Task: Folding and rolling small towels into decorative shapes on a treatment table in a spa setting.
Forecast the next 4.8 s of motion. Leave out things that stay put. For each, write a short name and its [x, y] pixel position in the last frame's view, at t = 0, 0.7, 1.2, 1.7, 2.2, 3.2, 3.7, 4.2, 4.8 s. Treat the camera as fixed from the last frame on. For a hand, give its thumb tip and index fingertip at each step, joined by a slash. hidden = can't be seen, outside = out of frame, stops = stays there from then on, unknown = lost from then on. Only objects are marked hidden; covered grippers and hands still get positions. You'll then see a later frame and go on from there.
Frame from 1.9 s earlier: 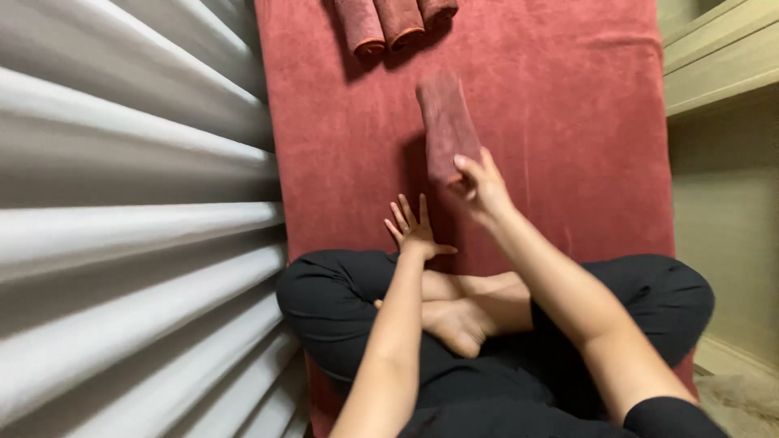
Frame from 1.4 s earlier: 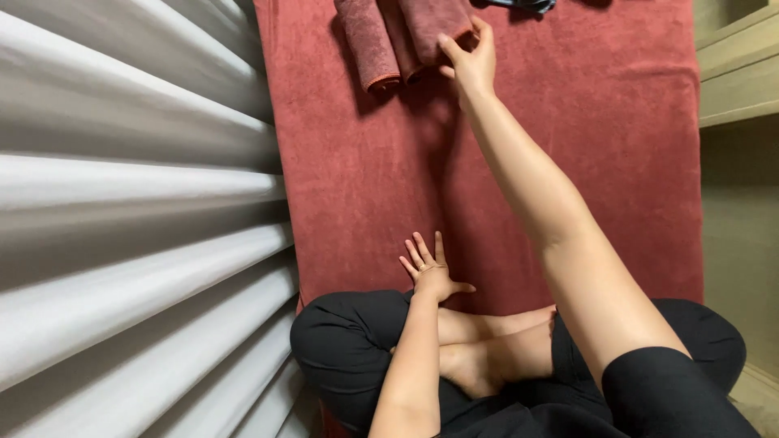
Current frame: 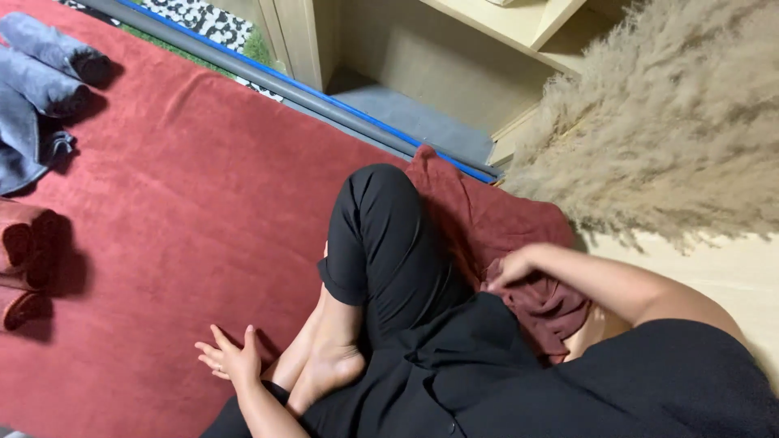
red towel with orange trim: [536, 302] [375, 265] [301, 352] [310, 350] [302, 355] [300, 330] [329, 246] [59, 269] [233, 252]
left hand: [251, 326]/[211, 327] [262, 331]/[258, 315] [257, 382]/[250, 363] [263, 353]/[257, 337] [217, 387]/[208, 386] [249, 339]/[248, 339] outside outside outside
right hand: [489, 290]/[487, 289] [323, 275]/[343, 283] [294, 321]/[277, 302] [288, 330]/[269, 325] [279, 292]/[279, 293] [390, 352]/[398, 331] unknown

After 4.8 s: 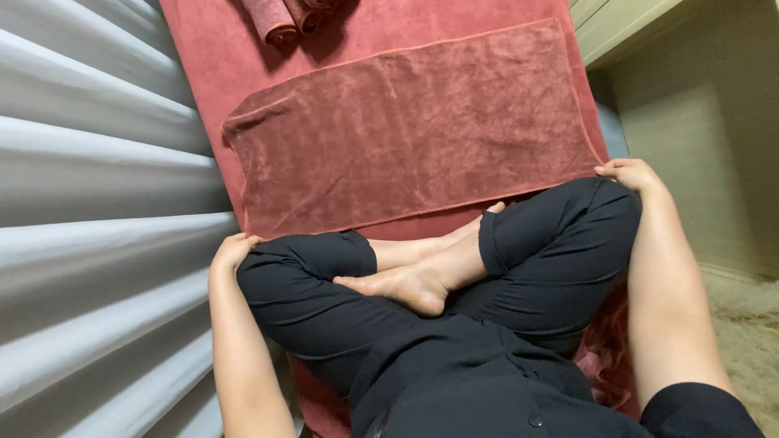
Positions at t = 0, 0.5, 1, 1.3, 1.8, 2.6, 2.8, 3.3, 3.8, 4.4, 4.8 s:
red towel with orange trim: [411, 131] [416, 139] [403, 150] [408, 149] [398, 143] [403, 128] [403, 127] [396, 136] [388, 141] stops
left hand: [260, 239]/[262, 245] [228, 176]/[221, 170] [226, 107]/[237, 127] [224, 109]/[213, 98] [195, 105]/[188, 95] [281, 223]/[253, 183] [266, 220]/[256, 186] [338, 214]/[336, 195] [392, 226]/[390, 216] stops
right hand: [592, 171]/[595, 173] [601, 113]/[608, 113] [551, 34]/[565, 25] [560, 37]/[568, 28] [563, 9]/[574, 0] outside [568, 5]/[568, 1] [468, 150]/[471, 145] [450, 178]/[450, 173] [443, 189]/[442, 185] [438, 195]/[440, 191]

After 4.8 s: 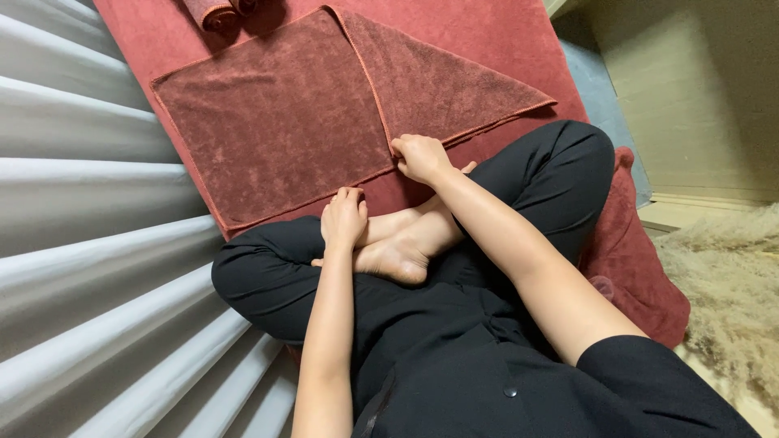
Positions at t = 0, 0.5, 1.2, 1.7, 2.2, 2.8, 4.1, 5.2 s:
red towel with orange trim: [341, 117] [340, 116] [344, 109] [344, 109] [344, 109] [341, 109] [363, 133] [361, 144]
left hand: [364, 203]/[361, 194] [364, 203]/[361, 193] [363, 202]/[361, 192] [353, 197]/[352, 185] [318, 184]/[319, 184] [177, 95]/[161, 75] [227, 226]/[223, 221] [238, 241]/[235, 236]
right hand: [400, 162]/[401, 157] [402, 165]/[401, 161] [409, 166]/[410, 153] [483, 90]/[491, 81] [385, 51]/[376, 50] [335, 25]/[339, 10] [387, 133]/[397, 133] [405, 172]/[405, 167]

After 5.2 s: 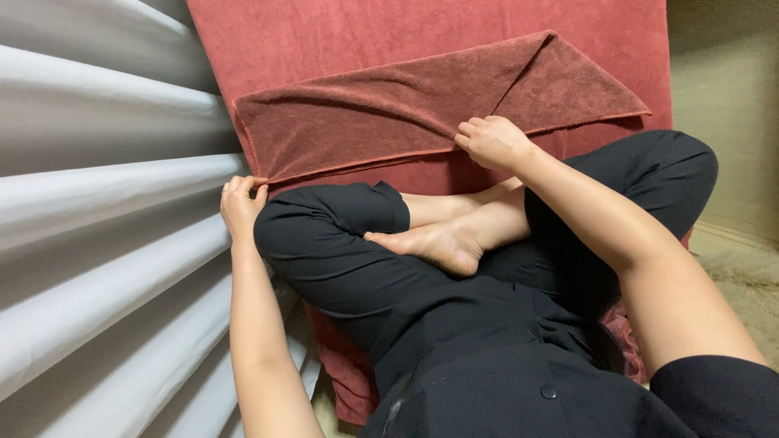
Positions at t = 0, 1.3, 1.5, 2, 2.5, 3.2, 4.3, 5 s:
red towel with orange trim: [426, 107] [414, 106] [421, 102] [421, 102] [421, 102] [433, 112] [470, 94] [464, 94]
left hand: [266, 189]/[265, 184] [268, 182]/[255, 195] [264, 166]/[243, 162] [416, 120]/[402, 81] [282, 100]/[256, 76] [271, 154]/[256, 161] [394, 118]/[387, 100] [411, 136]/[397, 123]
right hand: [465, 147]/[467, 142] [450, 82]/[444, 53] [448, 74]/[453, 33] [417, 87]/[412, 51] [415, 91]/[413, 55] [431, 86]/[433, 47] [597, 108]/[602, 76] [596, 109]/[592, 86]

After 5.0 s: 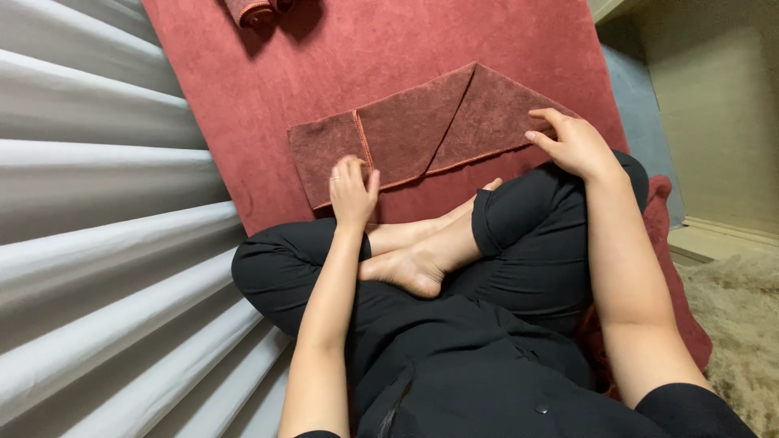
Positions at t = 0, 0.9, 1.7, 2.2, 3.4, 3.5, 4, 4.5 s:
left hand: [376, 174]/[362, 163] [327, 153]/[289, 134] [356, 177]/[344, 152] [352, 162]/[347, 131] [379, 219]/[362, 195] [367, 210]/[361, 196] [351, 179]/[328, 175] [351, 180]/[345, 166]
right hand: [530, 134]/[528, 113] [525, 138]/[525, 118] [530, 138]/[531, 117] [530, 141]/[529, 119] [341, 150]/[340, 143] [341, 149]/[341, 142] [333, 141]/[330, 135] [328, 138]/[343, 122]

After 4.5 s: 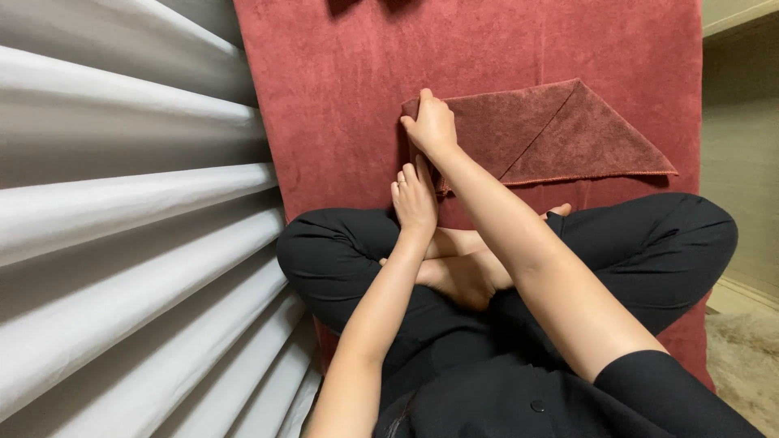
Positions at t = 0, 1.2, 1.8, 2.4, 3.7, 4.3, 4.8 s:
red towel with orange trim: [517, 137] [534, 133] [546, 132] [545, 132] [567, 136] [567, 134] [573, 131]
left hand: [420, 173]/[418, 156] [466, 183]/[450, 160] [495, 195]/[496, 180] [498, 178]/[464, 155] [533, 209]/[524, 167] [526, 221]/[534, 182] [493, 217]/[490, 186]
right hand: [400, 121]/[420, 107] [446, 125]/[460, 99] [475, 127]/[485, 103] [475, 128]/[495, 104] [529, 122]/[544, 106] [504, 145]/[534, 104] [549, 123]/[575, 97]

